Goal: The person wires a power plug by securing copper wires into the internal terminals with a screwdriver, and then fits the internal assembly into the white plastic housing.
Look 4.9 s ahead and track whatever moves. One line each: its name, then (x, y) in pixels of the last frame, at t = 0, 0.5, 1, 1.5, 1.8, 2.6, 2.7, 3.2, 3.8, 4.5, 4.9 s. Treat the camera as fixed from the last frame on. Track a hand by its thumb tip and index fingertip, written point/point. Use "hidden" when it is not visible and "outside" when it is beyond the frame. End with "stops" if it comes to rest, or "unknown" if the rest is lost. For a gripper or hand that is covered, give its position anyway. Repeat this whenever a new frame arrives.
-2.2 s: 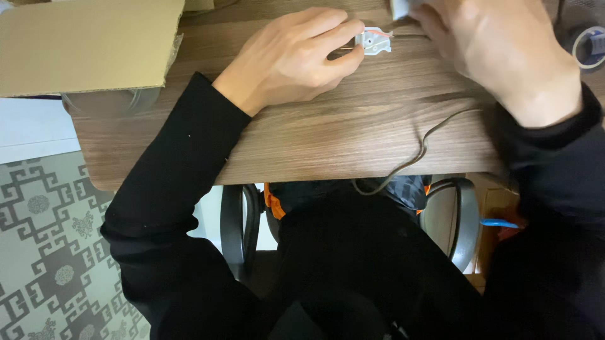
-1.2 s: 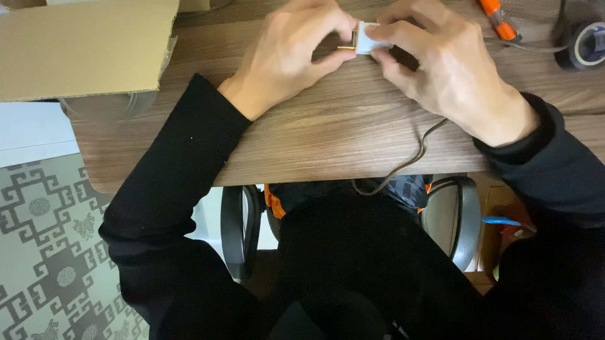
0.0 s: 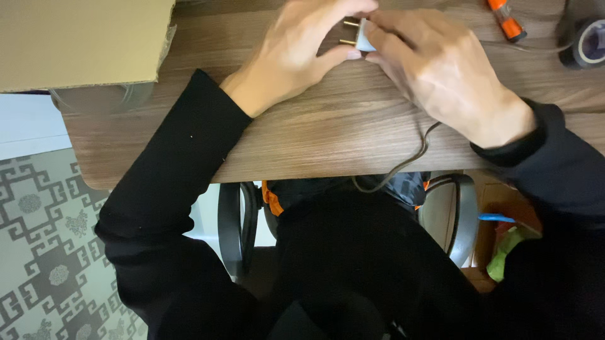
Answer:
white two-pin plug body: (364, 36) (372, 33) (374, 28) (383, 31) (384, 37) (387, 53) (389, 62) (389, 75) (388, 90) (379, 58) (378, 47)
white plastic plug cover: (369, 37) (380, 36) (383, 29) (391, 36) (389, 45) (391, 54) (392, 62) (397, 74) (390, 90) (386, 60) (381, 49)
left hand: (359, 48)/(367, 12) (374, 56)/(368, 13) (381, 56)/(362, 2) (385, 60)/(380, 4) (383, 57)/(381, 17) (377, 63)/(385, 41) (381, 70)/(387, 49) (392, 84)/(383, 62) (384, 86)/(376, 80) (387, 69)/(388, 42) (377, 51)/(369, 39)
right hand: (366, 53)/(369, 26) (369, 48)/(380, 25) (379, 47)/(391, 20) (378, 46)/(403, 16) (376, 46)/(404, 20) (387, 65)/(398, 33) (391, 67)/(394, 41) (402, 72)/(389, 55) (397, 78)/(381, 67) (386, 78)/(383, 56) (392, 54)/(394, 64)

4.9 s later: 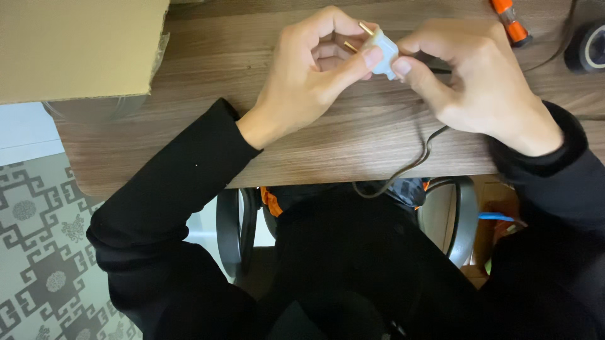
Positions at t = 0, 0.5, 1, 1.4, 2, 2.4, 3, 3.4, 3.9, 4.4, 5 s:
white two-pin plug body: (380, 52) (367, 24) (343, 12) (345, 10) (347, 15) (342, 18) (346, 18) (347, 12) (350, 2) (354, 10) (349, 11)
white plastic plug cover: (383, 54) (370, 26) (346, 14) (348, 12) (350, 17) (345, 20) (348, 20) (350, 14) (352, 3) (357, 12) (352, 12)
small metal screw: hidden outside outside outside outside hidden hidden hidden (408, 1) outside outside
left hand: (379, 58)/(371, 45) (370, 37)/outside (341, 7)/outside (343, 4)/outside (346, 10)/outside (342, 14)/outside (344, 12)/outside (346, 9)/outside (346, 9)/outside (351, 20)/outside (347, 15)/outside
right hand: (395, 59)/(396, 68) (378, 38)/(381, 54) outside outside outside outside outside outside outside outside outside

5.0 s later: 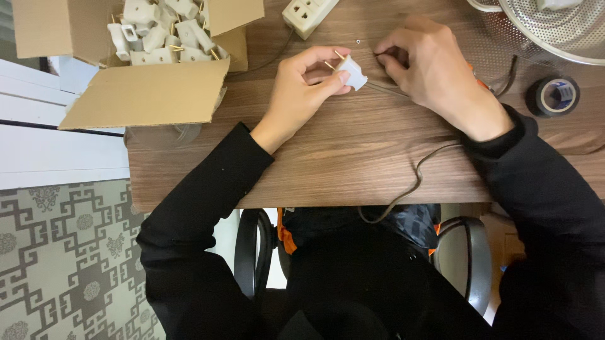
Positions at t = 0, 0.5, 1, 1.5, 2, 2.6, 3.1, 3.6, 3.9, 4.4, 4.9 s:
white two-pin plug body: (351, 74) (349, 72) (350, 74) (369, 90) stops
white plastic plug cover: (353, 75) (351, 73) (352, 74) (371, 91) hidden hidden hidden hidden hidden hidden (368, 93)
small metal nut: (358, 42) (358, 41) (360, 54) (362, 70) (365, 90) (363, 89) (362, 89) hidden hidden hidden hidden
left hand: (349, 77)/(352, 58) (346, 76)/(349, 56) (347, 80)/(349, 63) (359, 100)/(365, 92) (356, 101)/(362, 97) (352, 99)/(360, 95) (354, 98)/(360, 96) (355, 100)/(361, 100) (356, 102)/(362, 101) (360, 106)/(364, 102) (356, 93)/(366, 90)
right hand: (383, 56)/(380, 52) (365, 46)/(364, 41) (365, 44)/(364, 44) (384, 71)/(390, 71) (372, 88)/(370, 86) (372, 90)/(374, 83) (375, 91)/(375, 92) (376, 95)/(373, 91) (372, 107)/(373, 91) (368, 109)/(378, 84) (371, 97)/(377, 78)

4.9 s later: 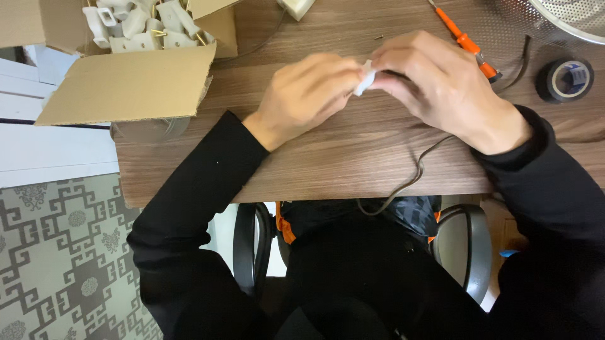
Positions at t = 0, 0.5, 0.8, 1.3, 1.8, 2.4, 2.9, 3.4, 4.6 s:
white two-pin plug body: (364, 78) (347, 75) (347, 76) (345, 58) (345, 54) (346, 54) (346, 55) (344, 48) (333, 21)
white plastic plug cover: (366, 80) (349, 76) (349, 77) (347, 59) (347, 55) (348, 55) (348, 56) (346, 49) (335, 22)
small metal screw: (378, 38) (378, 38) (377, 37) hidden hidden (345, 63) (346, 59) (336, 52) (321, 32)
orange screwdriver: (467, 43) (467, 43) (467, 43) (467, 43) (467, 43) (467, 43) (467, 43) (467, 43) (428, 14)
left hand: (353, 80)/(363, 77) (342, 80)/(353, 59) (341, 77)/(351, 59) (336, 57)/(340, 31) (342, 55)/(345, 40) (344, 55)/(348, 40) (342, 54)/(347, 41) (333, 48)/(336, 33) (320, 22)/(326, 5)
right hand: (369, 85)/(376, 64) (386, 44)/(386, 33) (385, 39)/(385, 36) (362, 63)/(368, 61) (353, 61)/(355, 59) (353, 58)/(354, 55) (350, 66)/(358, 54) (476, 72)/(496, 62) (430, 21)/(435, 19)

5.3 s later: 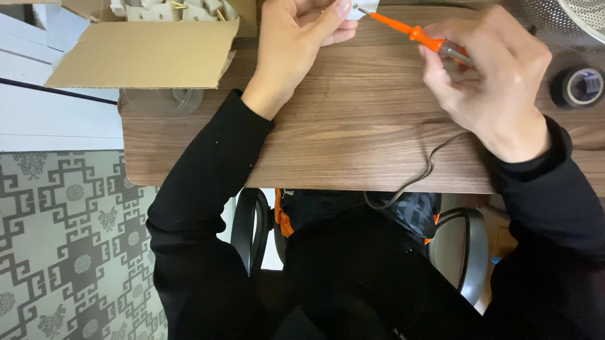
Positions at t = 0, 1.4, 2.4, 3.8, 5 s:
orange screwdriver: (425, 40) (419, 41) (421, 40) (424, 26) (421, 41)
left hand: (349, 4)/outside (358, 12)/outside (361, 16)/(362, 2) (351, 2)/outside (354, 8)/outside
right hand: (426, 36)/(429, 35) (408, 51)/(433, 29) (414, 56)/(447, 47) (426, 37)/(447, 28) (434, 44)/(436, 41)

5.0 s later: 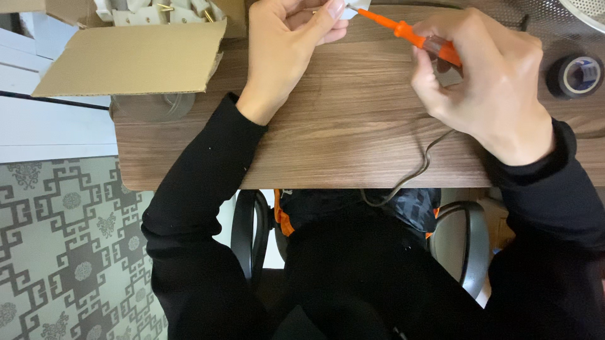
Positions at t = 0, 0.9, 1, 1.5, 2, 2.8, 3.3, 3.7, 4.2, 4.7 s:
white two-pin plug body: (353, 7) (354, 9) (356, 8) (356, 8) (358, 10) (356, 7) (355, 6) (355, 5) (352, 7) (336, 15)
white plastic plug cover: (354, 8) (356, 9) (358, 9) (358, 9) (360, 11) (358, 8) (357, 7) (357, 6) (354, 8) (338, 16)
orange screwdriver: (412, 35) (401, 45) (405, 44) (418, 34) (413, 34) (419, 27) (418, 28) (417, 28) (418, 27) (400, 66)
left hand: (341, 4)/outside (345, 11)/(346, 3) (346, 11)/(347, 4) (349, 13)/(350, 2) (351, 14)/(352, 3) (350, 16)/outside (349, 15)/(347, 2) (349, 17)/(348, 1) (356, 23)/outside (336, 30)/(337, 13)
right hand: (424, 38)/(426, 35) (401, 58)/(415, 43) (401, 55)/(421, 40) (412, 31)/(436, 41) (411, 32)/(427, 34) (421, 17)/(434, 26) (419, 18)/(432, 29) (420, 18)/(432, 28) (426, 13)/(436, 29) (413, 62)/(410, 54)

